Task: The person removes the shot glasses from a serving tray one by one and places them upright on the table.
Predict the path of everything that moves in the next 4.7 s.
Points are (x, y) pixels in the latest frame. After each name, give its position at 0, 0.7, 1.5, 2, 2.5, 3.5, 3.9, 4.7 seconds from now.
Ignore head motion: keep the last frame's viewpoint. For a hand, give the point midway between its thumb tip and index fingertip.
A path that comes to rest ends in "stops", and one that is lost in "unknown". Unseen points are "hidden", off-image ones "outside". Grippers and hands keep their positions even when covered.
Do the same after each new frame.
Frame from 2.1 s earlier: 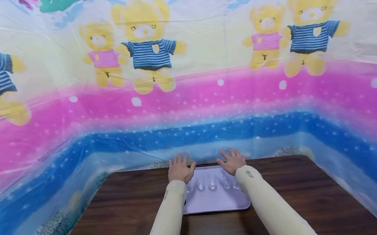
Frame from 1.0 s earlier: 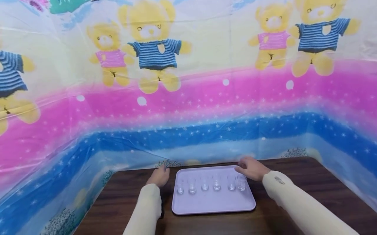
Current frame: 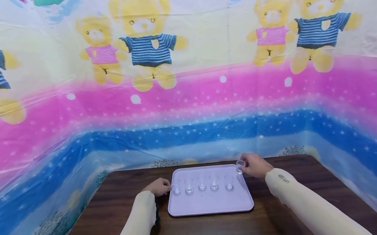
clear shot glass: (229, 183) (229, 183) (229, 183) (229, 183) (230, 182) (247, 167) stops
right hand: (234, 163) (239, 157) (233, 156) (223, 169) (223, 175) (240, 163) (240, 164) (233, 162)

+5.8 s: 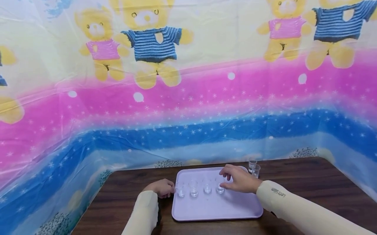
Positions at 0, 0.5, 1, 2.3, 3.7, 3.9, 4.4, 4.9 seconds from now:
clear shot glass: (220, 186) (220, 186) (232, 180) (263, 177) stops
right hand: (215, 177) (215, 178) (225, 173) (255, 171) (217, 171) (208, 174) (203, 178) (202, 179)

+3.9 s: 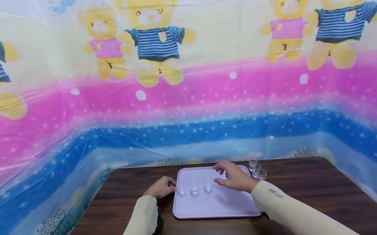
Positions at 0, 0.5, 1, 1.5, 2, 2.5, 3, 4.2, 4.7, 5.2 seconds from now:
clear shot glass: (208, 185) (208, 185) (208, 184) (222, 180) (235, 177) (251, 178) (262, 182) (265, 185) stops
right hand: (209, 172) (204, 176) (203, 177) (215, 172) (228, 171) (245, 172) (255, 176) (250, 174) (234, 172) (217, 173)

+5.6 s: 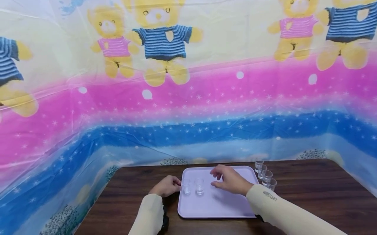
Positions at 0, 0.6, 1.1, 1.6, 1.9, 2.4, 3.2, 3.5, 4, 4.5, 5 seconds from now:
clear shot glass: (200, 187) (200, 187) (201, 187) (221, 187) (240, 186) (264, 183) (282, 194) (280, 195) stops
right hand: (207, 177) (195, 180) (197, 181) (217, 180) (233, 179) (257, 178) (274, 186) (271, 186) (267, 180) (259, 178) (238, 174)

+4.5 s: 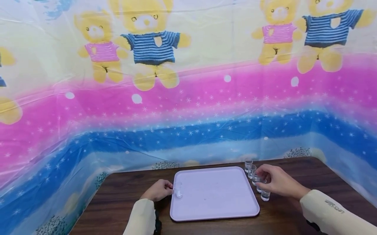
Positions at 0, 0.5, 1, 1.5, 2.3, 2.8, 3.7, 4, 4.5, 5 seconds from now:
clear shot glass: (178, 191) (178, 191) (178, 191) (178, 191) (178, 191) (179, 189) (199, 185) (209, 183) (227, 180) (240, 182)
right hand: (248, 177) (228, 174) (208, 174) (191, 179) (174, 182) (173, 184) (193, 179) (203, 178) (221, 174) (233, 175)

